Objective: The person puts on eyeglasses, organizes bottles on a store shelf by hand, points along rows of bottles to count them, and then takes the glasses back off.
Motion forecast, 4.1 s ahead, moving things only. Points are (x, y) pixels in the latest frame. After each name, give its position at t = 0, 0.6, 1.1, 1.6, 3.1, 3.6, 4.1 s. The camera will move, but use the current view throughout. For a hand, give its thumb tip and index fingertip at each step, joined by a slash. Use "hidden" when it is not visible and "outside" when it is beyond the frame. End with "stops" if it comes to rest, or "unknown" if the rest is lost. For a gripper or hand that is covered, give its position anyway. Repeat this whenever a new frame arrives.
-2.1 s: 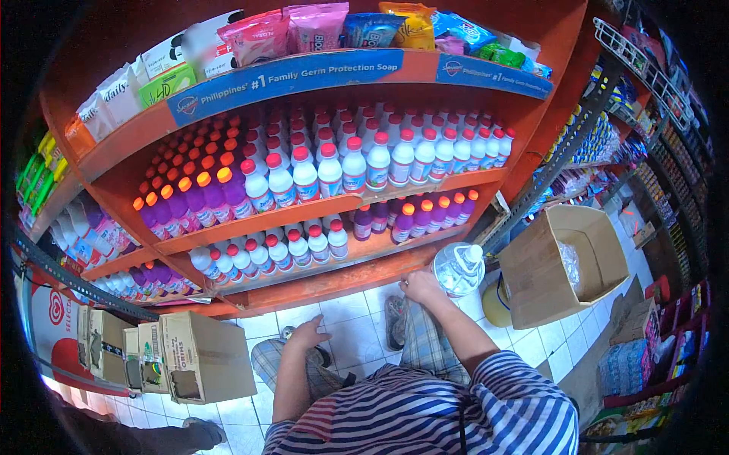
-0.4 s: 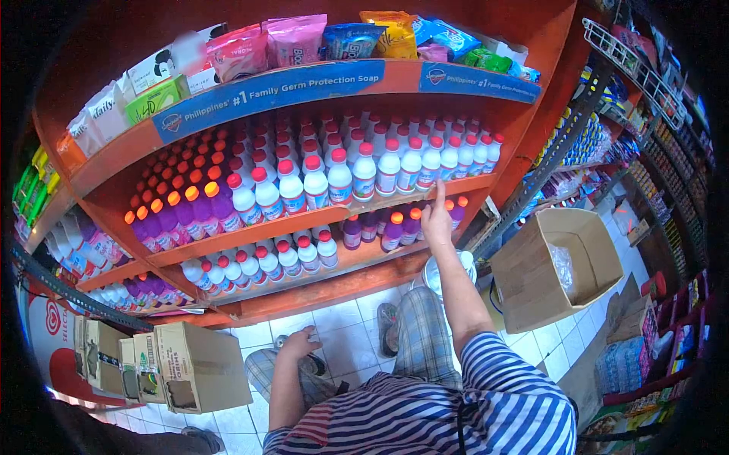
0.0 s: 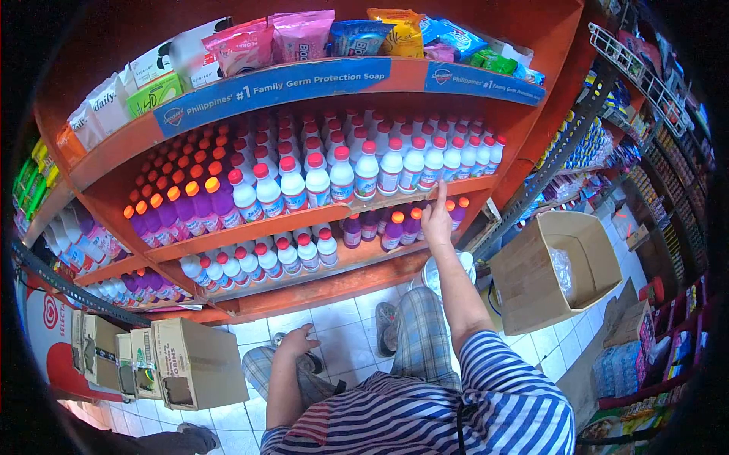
right hand: (429, 207)/(446, 181) (427, 208)/(445, 182) (431, 209)/(446, 181) (430, 209)/(446, 182) (400, 288)/(403, 284) stops

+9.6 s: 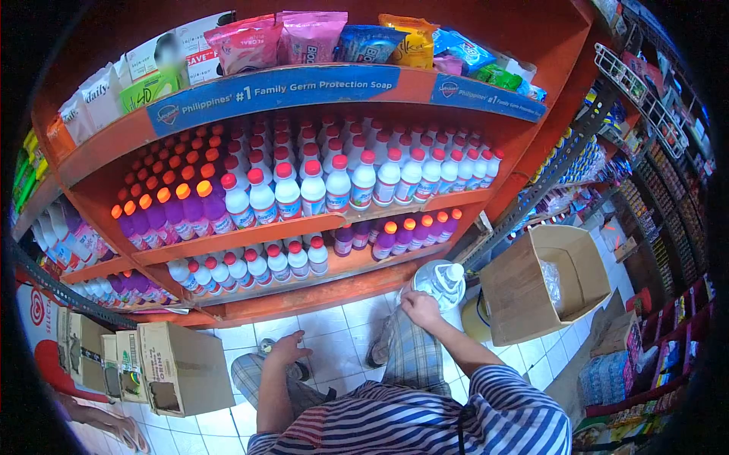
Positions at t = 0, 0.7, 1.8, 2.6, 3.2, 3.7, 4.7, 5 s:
left hand: (312, 354)/(301, 333) (312, 353)/(302, 332) (308, 357)/(300, 334) (329, 351)/(323, 327) (373, 344)/(371, 329) (396, 341)/(398, 325) (331, 332)/(331, 315) (318, 338)/(316, 330)
right hand: (404, 301)/(405, 300) (413, 302)/(414, 300) (385, 304)/(387, 301) (441, 308)/(442, 305) (432, 308)/(433, 302) (470, 321)/(469, 319) (426, 284)/(429, 272) (432, 206)/(443, 194)

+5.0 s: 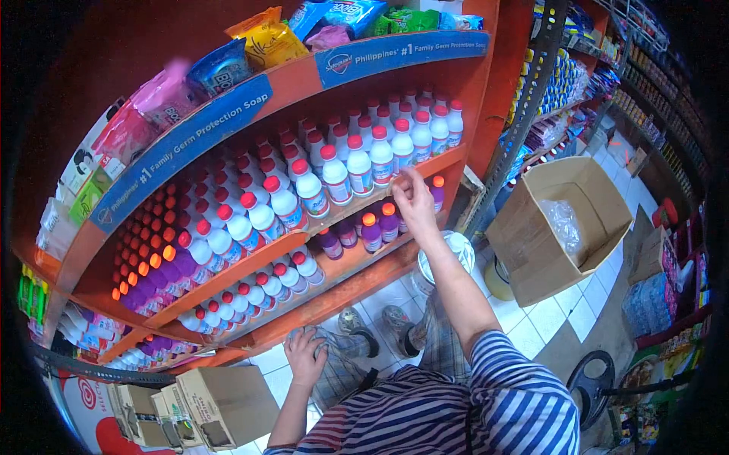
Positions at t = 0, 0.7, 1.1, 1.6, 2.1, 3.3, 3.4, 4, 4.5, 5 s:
right hand: (393, 189)/(403, 171) (389, 185)/(396, 178) (388, 183)/(391, 182) (428, 182)/(428, 175) (437, 166)/(429, 172) (460, 268)/(469, 250) (463, 259)/(476, 239) (418, 281)/(419, 274) (435, 258)/(438, 243) (446, 245)/(450, 245)

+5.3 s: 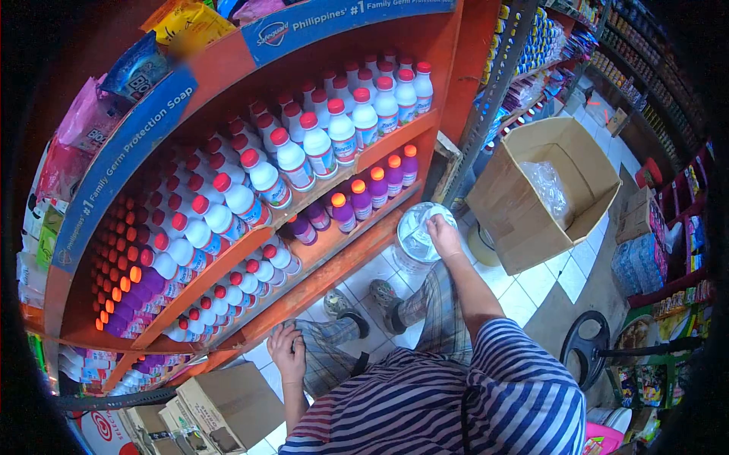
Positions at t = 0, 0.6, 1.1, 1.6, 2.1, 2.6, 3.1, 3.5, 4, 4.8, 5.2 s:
large clear plastic water jug: (425, 235) (428, 243) (433, 252) (433, 251) (425, 240) (419, 235) stops
left hand: (300, 339)/(299, 335) (297, 344)/(297, 340) (296, 343)/(295, 339) (294, 343)/(294, 339) (294, 344)/(293, 340) (296, 343)/(294, 339) (296, 340)/(295, 335) (295, 343)/(293, 338) (298, 344)/(295, 338) (297, 342)/(285, 330) unknown
right hand: (427, 222)/(432, 223) (428, 253)/(436, 248) (433, 270)/(438, 264) (435, 265)/(441, 256) (422, 245)/(428, 235) (419, 236)/(423, 224) (376, 286)/(376, 276) (363, 289)/(363, 277) (366, 285)/(366, 272) (351, 262)/(343, 236) (338, 265)/(331, 231)

